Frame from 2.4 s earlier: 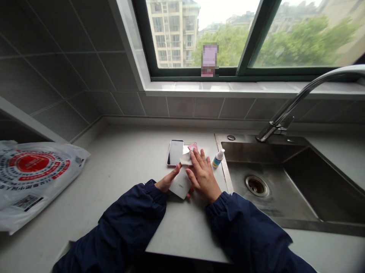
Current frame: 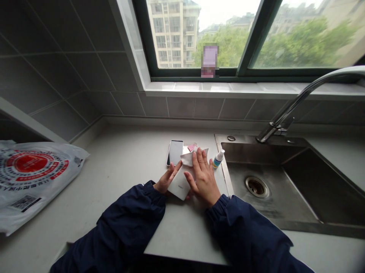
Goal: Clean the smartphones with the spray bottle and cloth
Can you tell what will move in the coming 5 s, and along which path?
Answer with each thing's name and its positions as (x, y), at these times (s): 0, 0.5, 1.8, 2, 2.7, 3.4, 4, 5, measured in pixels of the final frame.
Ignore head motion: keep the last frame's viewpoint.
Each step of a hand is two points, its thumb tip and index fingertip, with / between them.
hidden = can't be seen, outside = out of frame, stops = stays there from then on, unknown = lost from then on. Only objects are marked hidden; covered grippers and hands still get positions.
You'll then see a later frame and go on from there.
white-backed smartphone: (183, 179) (183, 167) (182, 177) (182, 180) (177, 162) (180, 172) (182, 179) (179, 166)
white cleaning cloth: (192, 158) (184, 169) (190, 161) (188, 162) (181, 171) (187, 163) (190, 161) (182, 170)
left hand: (173, 162)/(187, 158) (171, 159)/(185, 154) (170, 159)/(185, 154) (173, 161)/(187, 159) (158, 153)/(175, 148) (167, 157)/(185, 152) (175, 163)/(189, 155) (162, 155)/(177, 150)
right hand: (186, 172)/(195, 152) (176, 191)/(173, 169) (187, 173)/(194, 153) (184, 176)/(187, 156) (172, 197)/(165, 179) (182, 178)/(185, 158) (186, 173)/(191, 154) (173, 196)/(167, 178)

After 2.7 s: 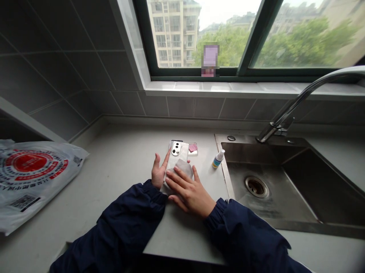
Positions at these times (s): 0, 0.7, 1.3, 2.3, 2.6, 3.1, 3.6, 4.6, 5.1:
white-backed smartphone: (177, 162) (180, 172) (182, 179) (179, 166) (173, 160) (176, 161) (181, 176) (175, 161) (173, 158)
white cleaning cloth: (181, 171) (187, 163) (190, 161) (182, 170) (183, 168) (178, 173) (193, 159) (181, 168) (185, 176)
left hand: (158, 152)/(175, 148) (167, 157)/(185, 151) (175, 163)/(189, 155) (162, 155)/(177, 150) (154, 152)/(170, 146) (158, 153)/(173, 147) (171, 159)/(187, 153) (157, 152)/(172, 147) (155, 151)/(168, 144)
right hand: (171, 196)/(165, 179) (182, 178)/(185, 158) (186, 173)/(191, 154) (172, 196)/(166, 178) (182, 186)/(169, 179) (180, 183)/(174, 169) (186, 174)/(190, 154) (180, 188)/(168, 182) (187, 176)/(183, 168)

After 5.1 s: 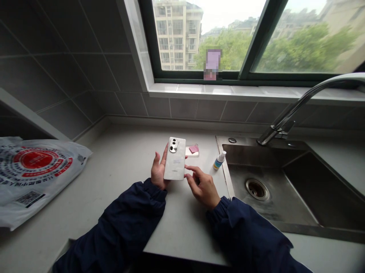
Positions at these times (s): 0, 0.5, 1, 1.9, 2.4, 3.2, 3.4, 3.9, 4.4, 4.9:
white-backed smartphone: (175, 159) (183, 163) (191, 154) (196, 156) (195, 157) (194, 156) (194, 155) (194, 154) stops
black smartphone: (177, 150) (177, 150) (177, 150) (178, 155) (179, 156) (176, 156) (176, 154) (176, 157) (172, 163) (177, 171)
white cleaning cloth: (187, 176) (190, 184) (193, 181) (204, 184) (203, 184) (202, 183) (201, 183) (200, 183) (198, 177) (196, 170)
left hand: (158, 151)/(171, 144) (174, 160)/(179, 147) (174, 161)/(179, 147) unknown
right hand: (188, 176)/(185, 168) (177, 187)/(187, 161) (193, 171)/(189, 168) (196, 164)/(196, 168) (195, 166)/(197, 160) (197, 166)/(197, 159) (197, 166)/(198, 158) (197, 166)/(201, 156) unknown

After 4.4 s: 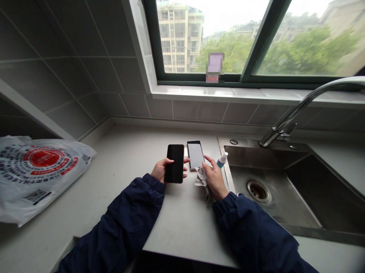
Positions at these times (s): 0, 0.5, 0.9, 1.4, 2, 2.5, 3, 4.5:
black smartphone: (175, 163) (180, 171) (181, 173) (179, 170) (176, 171) (172, 165) (176, 182) (178, 184)
white cleaning cloth: (200, 178) (198, 171) (197, 171) (197, 163) (199, 165) (194, 159) (197, 176) (184, 169)
left hand: (174, 161)/(185, 157) (178, 167)/(190, 172) (179, 168)/(191, 175) (176, 165)/(187, 172) (173, 165)/(186, 173) (169, 160)/(182, 164) (172, 177)/(185, 183) (181, 162)/(191, 166)

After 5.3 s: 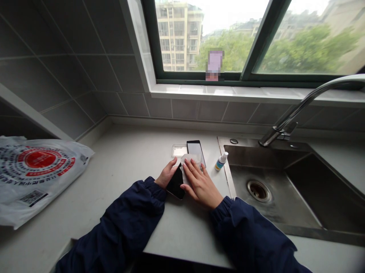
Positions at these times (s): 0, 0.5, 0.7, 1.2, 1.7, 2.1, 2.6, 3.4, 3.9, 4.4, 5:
white cleaning cloth: (190, 166) (187, 168) (193, 168) (184, 169) (192, 168) (185, 168) (189, 167) (185, 167) (182, 169) (190, 167) (188, 166)
right hand: (182, 185)/(182, 164) (178, 192)/(176, 169) (184, 180)/(187, 160) (175, 197)/(173, 174) (183, 183)/(184, 162) (177, 194)/(174, 173) (181, 186)/(181, 165) (178, 192)/(176, 171) (174, 203)/(171, 177) (182, 185)/(181, 164) (184, 181)/(185, 162)

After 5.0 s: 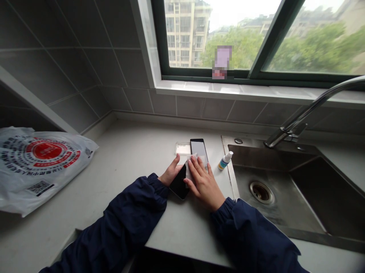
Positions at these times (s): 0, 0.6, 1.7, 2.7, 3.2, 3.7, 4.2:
right hand: (187, 179)/(188, 160) (186, 180)/(187, 161) (185, 182)/(184, 163) (184, 184)/(182, 165) (183, 185)/(181, 166) (182, 187)/(180, 167) (181, 189)/(178, 168)

